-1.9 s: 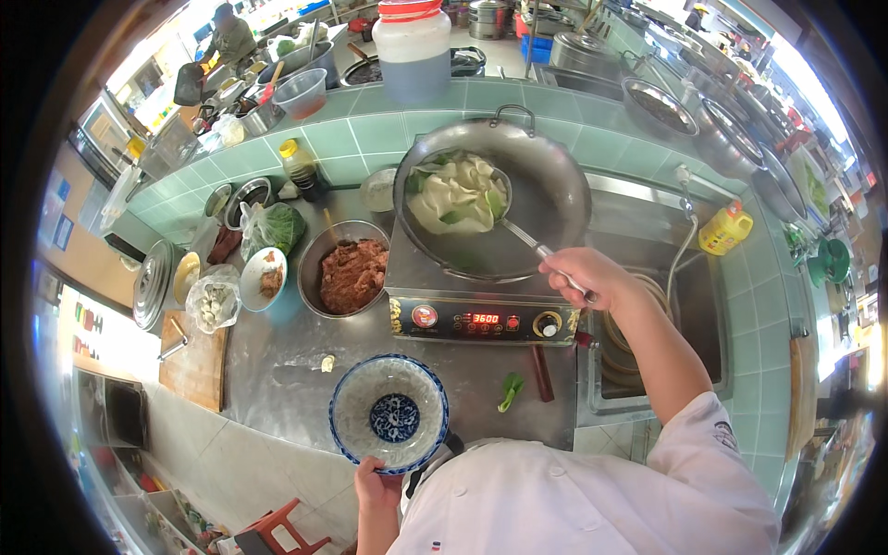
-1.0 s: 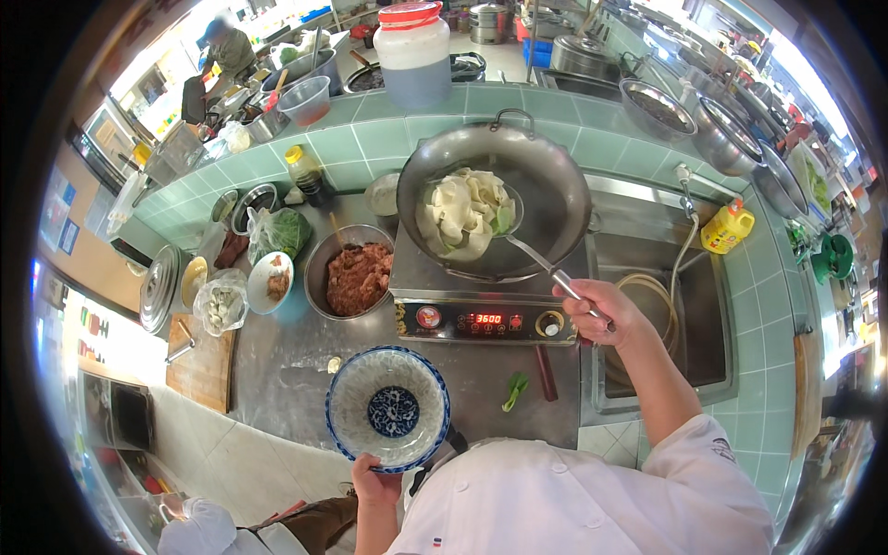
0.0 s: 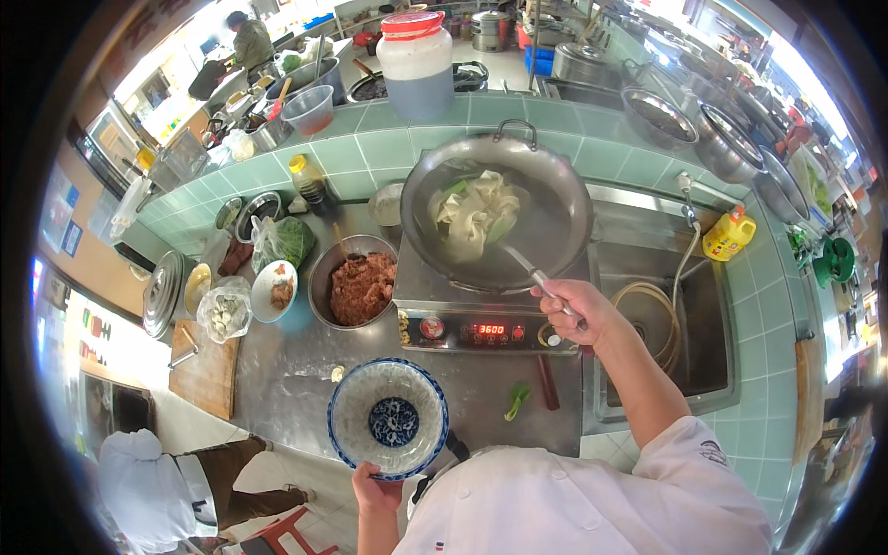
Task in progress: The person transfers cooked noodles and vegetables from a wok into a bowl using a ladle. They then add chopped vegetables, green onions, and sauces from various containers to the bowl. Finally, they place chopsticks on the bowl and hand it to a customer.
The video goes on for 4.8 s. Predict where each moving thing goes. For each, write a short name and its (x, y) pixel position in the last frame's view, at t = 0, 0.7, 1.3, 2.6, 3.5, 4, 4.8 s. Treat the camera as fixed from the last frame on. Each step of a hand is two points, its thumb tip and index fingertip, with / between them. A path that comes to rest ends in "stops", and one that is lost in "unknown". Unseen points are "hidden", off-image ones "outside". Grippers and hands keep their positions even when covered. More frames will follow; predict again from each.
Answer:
blue and white patterned bowl: (388, 419) (366, 377) (360, 356) (345, 286) (342, 271) (344, 264) (355, 276)
metal mesh strainer ladle: (506, 248) (551, 232) (550, 252) (499, 183) (528, 178) (535, 177) (549, 201)
wide noodles with leafy greens: (475, 212) (502, 197) (506, 224) (468, 158) (477, 150) (474, 161) (484, 183)
left hand: (374, 466)/(377, 442) (345, 428)/(348, 397) (328, 392)/(339, 368) (307, 321)/(324, 304) (298, 298)/(318, 277) (302, 288)/(320, 271) (313, 297)/(330, 281)
right hand: (548, 282)/(539, 293) (614, 280)/(599, 288) (610, 281)/(596, 294) (539, 207)/(530, 219) (600, 215)/(578, 225) (614, 213)/(586, 227) (623, 236)/(596, 246)

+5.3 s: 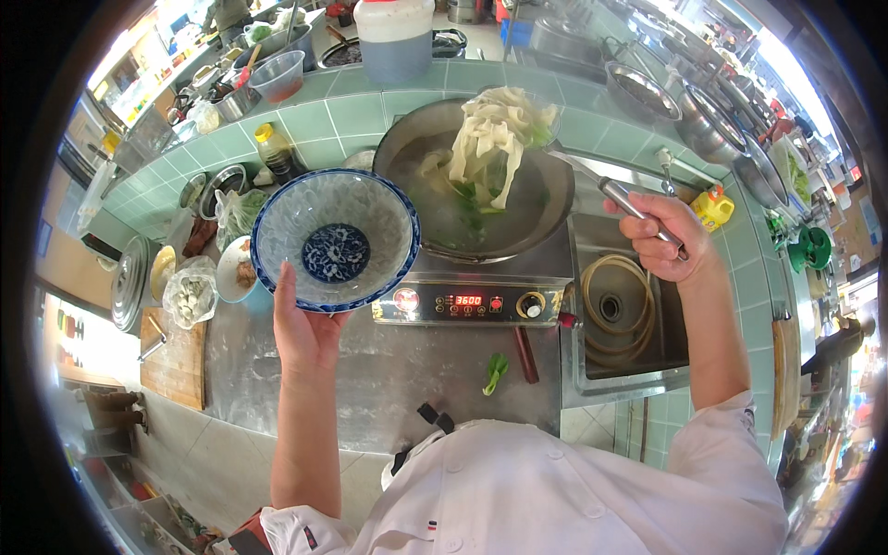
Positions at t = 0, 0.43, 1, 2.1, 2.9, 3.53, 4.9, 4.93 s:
blue and white patterned bowl: (336, 240) (350, 223) (417, 162) (376, 193) (374, 188) (374, 198) (385, 171) (385, 171)
metal mesh strainer ladle: (562, 155) (569, 131) (556, 120) (558, 189) (500, 219) (559, 173) (557, 117) (558, 118)
wide noodles with leafy greens: (498, 135) (500, 112) (474, 100) (490, 191) (473, 178) (512, 139) (494, 97) (495, 99)
left hand: (287, 263)/(306, 249) (309, 242)/(325, 232) (386, 150)/(387, 167) (320, 207)/(347, 197) (316, 196)/(345, 186) (315, 208)/(347, 194) (333, 173)/(358, 177) (332, 173)/(358, 177)
right hand: (635, 193)/(613, 204) (664, 184)/(636, 194) (667, 170)/(632, 190) (591, 222)/(600, 231) (539, 251)/(530, 271) (618, 214)/(605, 233) (652, 157)/(630, 177) (651, 157)/(629, 177)

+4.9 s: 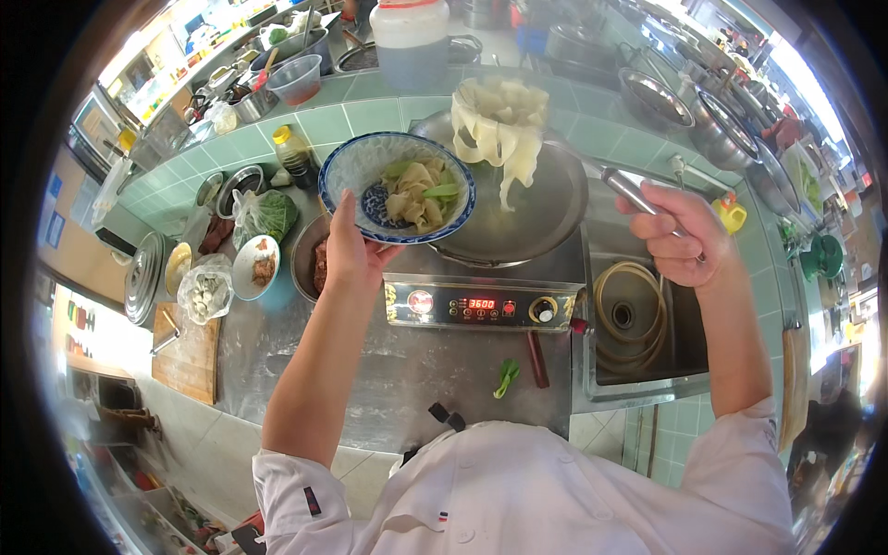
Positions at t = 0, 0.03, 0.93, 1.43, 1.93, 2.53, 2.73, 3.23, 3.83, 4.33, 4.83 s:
blue and white patterned bowl: (397, 189) (397, 189) (412, 182) (447, 157) (443, 153) (425, 143) (421, 130) (411, 139) (409, 144) (410, 152) (450, 141)
metal mesh strainer ladle: (559, 146) (560, 146) (573, 63) (534, 109) (510, 108) (588, 149) (581, 160) (525, 200) (575, 145) (578, 132) (529, 98)
wide noodles with leafy greens: (499, 125) (500, 127) (506, 63) (466, 106) (449, 148) (444, 149) (443, 137) (434, 145) (449, 134) (446, 140) (460, 135)
left hand: (348, 192)/(371, 193) (347, 192)/(371, 193) (360, 187)/(388, 190) (398, 152)/(425, 157) (394, 154)/(422, 160) (371, 149)/(403, 149) (366, 139)/(400, 134) (358, 150)/(391, 142) (354, 157)/(387, 152) (358, 160)/(389, 160) (399, 135)/(425, 144)
right hand: (649, 186)/(626, 205) (648, 186)/(625, 205) (679, 102)/(649, 122) (621, 146)/(610, 177) (623, 160)/(644, 160) (635, 185)/(641, 202) (616, 214)/(627, 231) (575, 237)/(559, 254) (642, 196)/(623, 212) (658, 176)/(637, 195) (630, 120)/(634, 143)

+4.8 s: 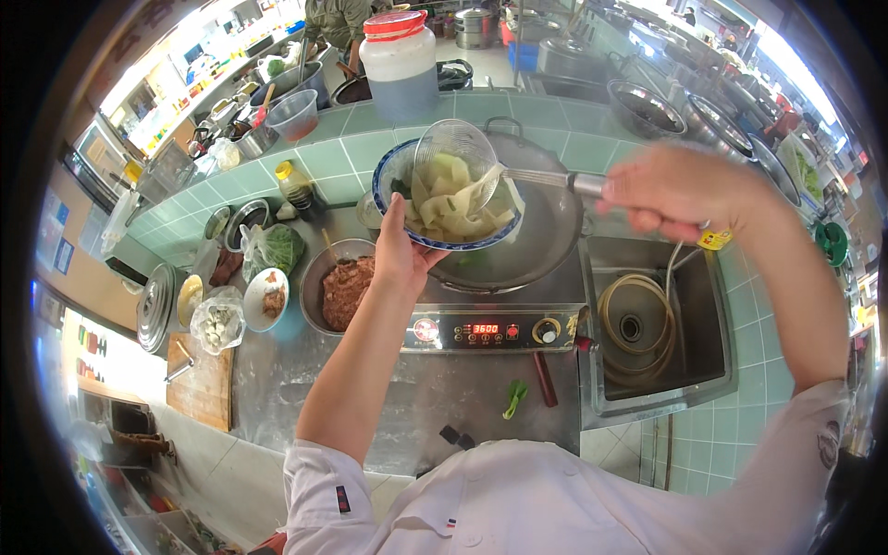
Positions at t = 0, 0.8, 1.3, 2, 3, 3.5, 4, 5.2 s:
blue and white patterned bowl: (447, 197) (451, 213) (455, 216) (435, 182) (459, 241) (461, 203) (425, 210) (354, 298)
metal mesh strainer ladle: (516, 175) (481, 122) (549, 76) (505, 235) (534, 163) (520, 174) (589, 163) (559, 189)
wide noodles with leafy greens: (454, 204) (461, 218) (460, 218) (443, 173) (463, 242) (466, 201) (430, 215) (361, 299)
left hand: (397, 196)/(424, 199) (395, 217)/(427, 218) (396, 219)/(427, 217) (375, 183)/(403, 183) (395, 230)/(433, 225) (406, 207)/(435, 203) (366, 227)/(394, 212) (296, 328)/(319, 301)
right hand: (615, 195)/(620, 212) (647, 66)/(648, 59) (682, 103)/(676, 77) (537, 257)/(542, 277) (617, 203)/(599, 218) (615, 285)/(621, 257) (643, 245)/(645, 233) (623, 231)/(620, 242)

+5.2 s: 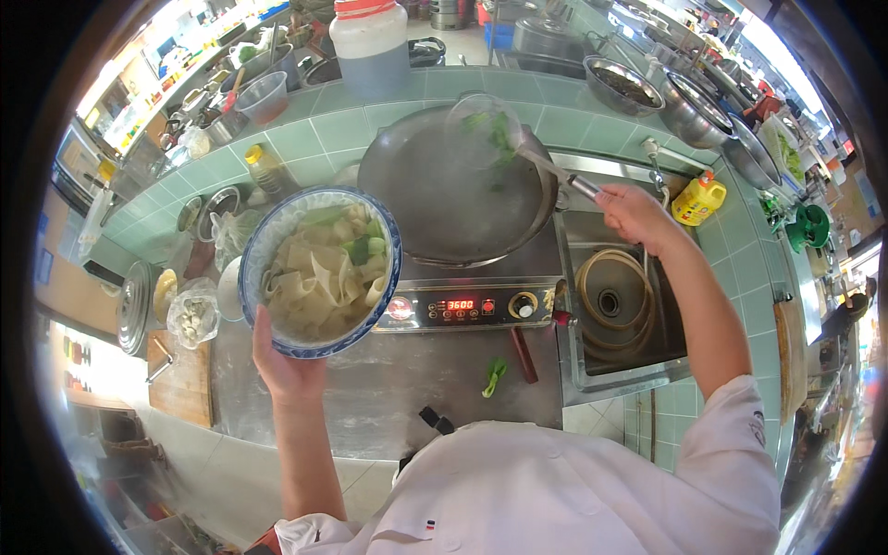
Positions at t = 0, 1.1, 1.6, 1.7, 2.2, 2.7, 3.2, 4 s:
blue and white patterned bowl: (319, 273) (348, 229) (384, 189) (381, 190) (335, 241) (318, 331) (331, 326) (394, 173)
metal mesh strainer ladle: (530, 155) (483, 138) (456, 164) (463, 150) (506, 179) (492, 196) (492, 196) (480, 163)
wide noodles with leafy greens: (326, 275) (355, 233) (388, 196) (385, 197) (338, 244) (323, 329) (335, 325) (397, 179)
left hand: (261, 307)/(284, 280) (297, 256)/(324, 235) (332, 213)/(359, 198) (331, 215)/(357, 200) (290, 284)/(306, 253) (282, 383)/(289, 348) (294, 379)/(299, 342) (365, 202)/(373, 187)
right hand: (598, 197)/(595, 209) (587, 227)/(570, 221) (549, 288)/(554, 243) (553, 279)/(555, 239) (562, 245)/(564, 219) (498, 346)/(492, 320) (535, 257)/(539, 233) (536, 265)/(544, 249)

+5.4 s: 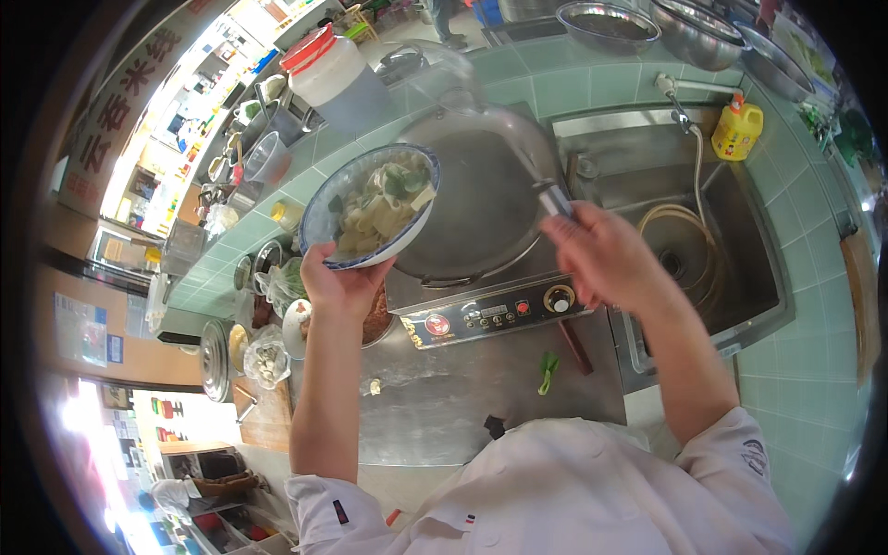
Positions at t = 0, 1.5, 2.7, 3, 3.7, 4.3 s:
blue and white patterned bowl: (369, 207) (375, 212) (380, 210) (378, 212) (385, 205) (371, 234)
metal mesh strainer ladle: (497, 122) (454, 247) (455, 271) (456, 275) (457, 206) (428, 217)
wide noodles with leafy greens: (382, 207) (398, 221) (410, 231) (409, 232) (395, 196) (371, 239)
left hand: (330, 241)/(355, 222) (359, 242)/(346, 228) (354, 227)/(338, 214) (354, 228)/(339, 214) (369, 245)/(376, 223) (350, 289)/(365, 250)
right hand: (554, 231)/(564, 250) (488, 322)/(490, 339) (469, 343)/(471, 355) (467, 347)/(469, 359) (515, 337)/(520, 306) (519, 342)/(529, 311)

